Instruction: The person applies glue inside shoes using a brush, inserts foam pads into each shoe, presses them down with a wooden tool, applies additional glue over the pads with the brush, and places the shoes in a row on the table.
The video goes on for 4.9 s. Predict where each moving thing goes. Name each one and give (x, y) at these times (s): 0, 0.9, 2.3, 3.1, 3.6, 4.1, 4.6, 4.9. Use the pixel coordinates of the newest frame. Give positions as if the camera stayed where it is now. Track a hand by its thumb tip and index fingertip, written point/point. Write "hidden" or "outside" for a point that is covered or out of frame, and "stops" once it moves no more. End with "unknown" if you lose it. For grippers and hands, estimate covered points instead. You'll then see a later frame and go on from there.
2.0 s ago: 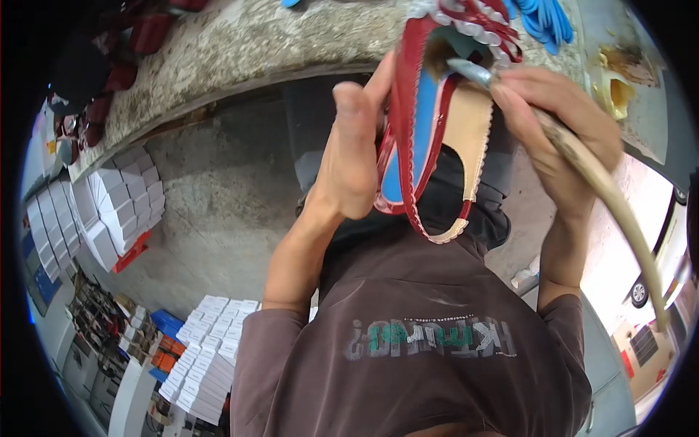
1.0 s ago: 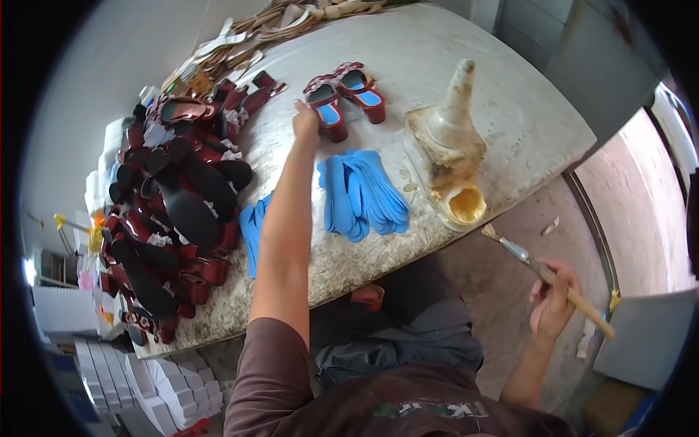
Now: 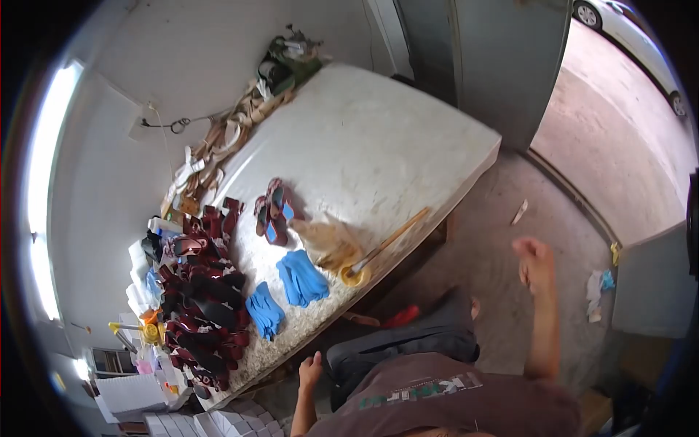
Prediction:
left hand: (322, 353)/(323, 364) (430, 242)/(433, 251) (363, 74)/(370, 87) (346, 63)/(355, 73) (349, 63)/(358, 72) (355, 66)/(364, 75) stops
right hand: (517, 243)/(513, 249) (470, 77)/(469, 76) outside outside outside outside outside outside

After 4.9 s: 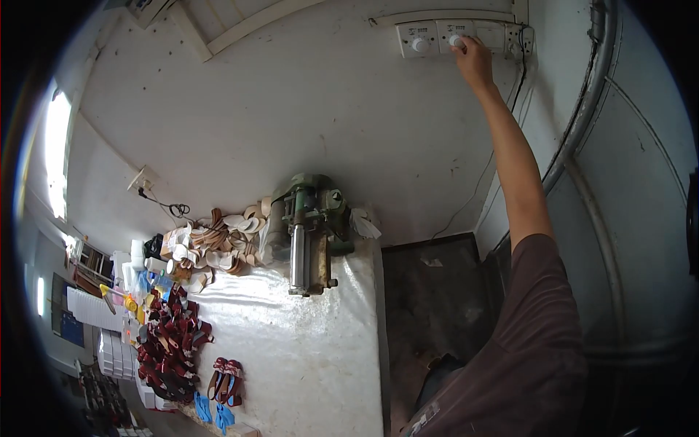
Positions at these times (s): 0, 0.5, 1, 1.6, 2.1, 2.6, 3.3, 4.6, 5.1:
left hand: (327, 384)/(342, 381) outside outside outside outside outside outside/(147, 435) outside outside/(147, 434)
right hand: (451, 45)/(458, 37) (364, 270)/(378, 273) outside outside outside outside outside outside outside

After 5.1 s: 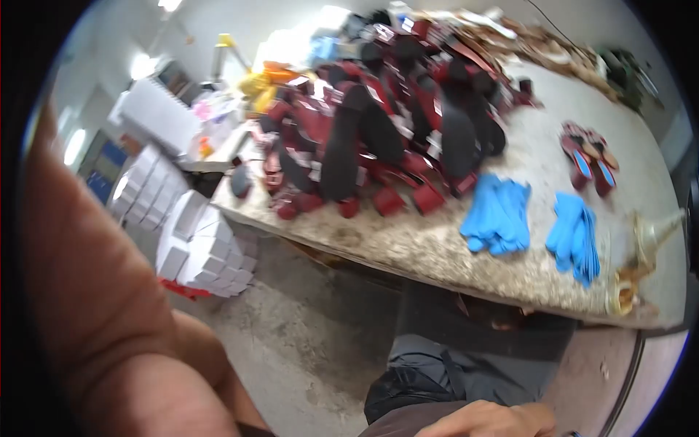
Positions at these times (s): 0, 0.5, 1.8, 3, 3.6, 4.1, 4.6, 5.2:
wooden-handled glue brush: (642, 303) (642, 303) (642, 303) (642, 303) (642, 303) (651, 308) (663, 345) hidden
red slingback shoe with bow: (459, 131) (459, 131) (459, 131) (459, 131) (436, 116) (403, 276) (450, 328) (467, 327)
left hand: (270, 386)/(216, 279) (365, 307)/(359, 265) outside (574, 265)/(570, 238) (471, 66)/(448, 58) (379, 306)/(423, 290) (468, 351)/(499, 331) (483, 322)/(506, 332)
right hand: outside (495, 405)/(491, 389) (415, 407)/(411, 393) (584, 249)/(594, 236) (645, 314)/(645, 314) (657, 303)/(650, 305) (667, 327)/(656, 321) unknown

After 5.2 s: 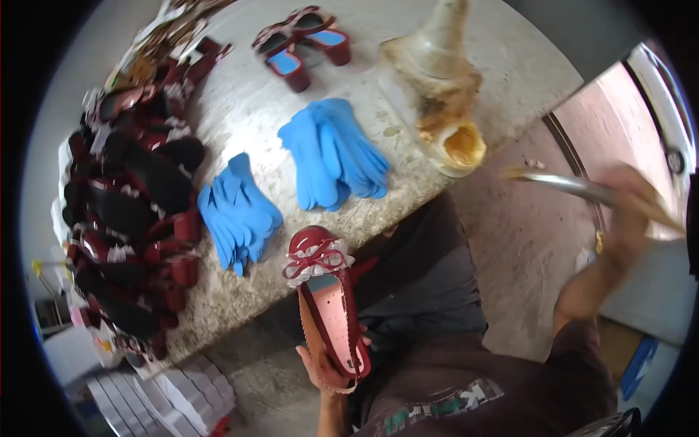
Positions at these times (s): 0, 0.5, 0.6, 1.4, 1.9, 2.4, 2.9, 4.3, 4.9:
wooden-handled glue brush: (606, 197) (393, 340) (363, 316) (362, 322) (365, 382) (356, 369) (378, 341) (336, 259) (351, 266)
red slingback shoe with bow: (330, 306) (361, 298) (362, 297) (358, 298) (361, 293) (357, 287) (363, 296) (353, 297) (350, 293)
left hand: (288, 350)/(339, 313) (311, 340)/(326, 301) (309, 341)/(327, 305) (265, 344)/(300, 292) (263, 339)/(300, 292) (265, 340)/(299, 291) (306, 364)/(302, 301) (262, 333)/(302, 287) (265, 335)/(301, 287)
right hand: (600, 172)/(580, 161) (373, 313)/(373, 317) (344, 296)/(345, 300) (344, 303)/(356, 317) (355, 377)/(360, 367) (348, 375)/(338, 366) (361, 326)/(356, 315) (311, 269)/(334, 275) (319, 277)/(339, 282)

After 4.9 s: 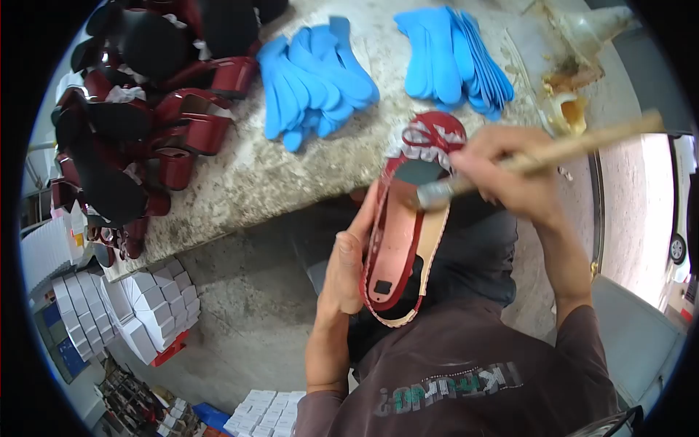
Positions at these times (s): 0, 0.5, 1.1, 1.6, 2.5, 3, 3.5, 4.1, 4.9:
wooden-handled glue brush: (524, 162) outside (650, 267) (394, 228) (383, 219) (389, 262) (402, 237) (666, 216) (495, 225)
red slingback shoe with bow: (406, 216) (295, 265) (395, 207) (397, 197) (397, 194) (394, 193) (390, 199) (389, 204) (412, 200)
blue foam insole pad: hidden (326, 55) (472, 336) (397, 243) (394, 235) (391, 218) (393, 228) (389, 225) (404, 223)
left hand: (337, 232)/(383, 184) (248, 342)/(289, 261) (365, 226)/(406, 218) (381, 264)/(398, 235) (404, 275)/(403, 238) (401, 274)/(395, 237) (407, 277)/(399, 232) (314, 254)/(389, 211) (342, 266)/(374, 182)
right hand: (468, 164)/(486, 179) (334, 17)/(343, 5) (498, 316)/(493, 302) (416, 221)/(400, 211) (413, 214)/(399, 200) (389, 250)/(389, 212) (409, 230)/(410, 199) (655, 177)/(647, 164) (458, 192)/(459, 197)

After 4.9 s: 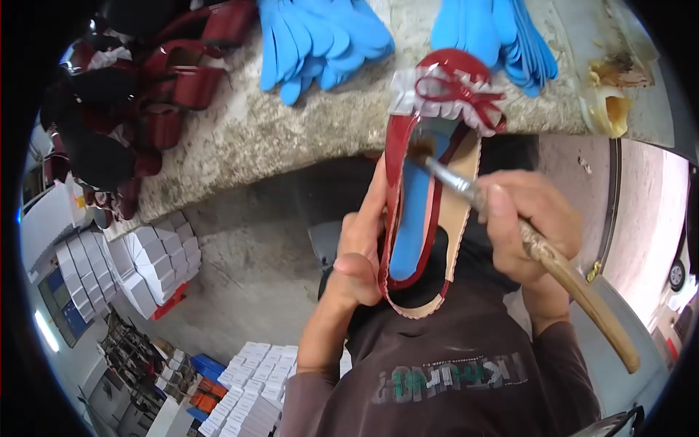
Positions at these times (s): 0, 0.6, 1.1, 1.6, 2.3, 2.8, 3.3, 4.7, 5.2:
wooden-handled glue brush: (524, 232) (515, 282) (541, 346) (566, 282) (550, 195) (506, 204) (626, 206) (614, 156) (638, 256)
red slingback shoe with bow: (428, 180) (423, 183) (443, 177) (445, 185) (473, 189) (479, 183) (553, 215) hidden hidden
blue foam insole pad: (415, 208) (408, 201) (427, 208) (433, 208) (454, 210) (469, 211) (540, 258) hidden hidden
left hand: (328, 265)/(384, 149) (306, 233)/(386, 145) (349, 263)/(394, 146) (391, 275)/(396, 152) (459, 269)/(417, 168) (461, 264)/(425, 172) (446, 293)/(412, 169) unknown
right hand: (487, 180)/(487, 188) (470, 293)/(476, 276) (504, 306)/(510, 297) (555, 220)/(541, 239) (522, 212)/(510, 217) (483, 240)/(477, 223) (636, 188)/(630, 184) (614, 140)/(604, 143) (647, 243)/(631, 228)

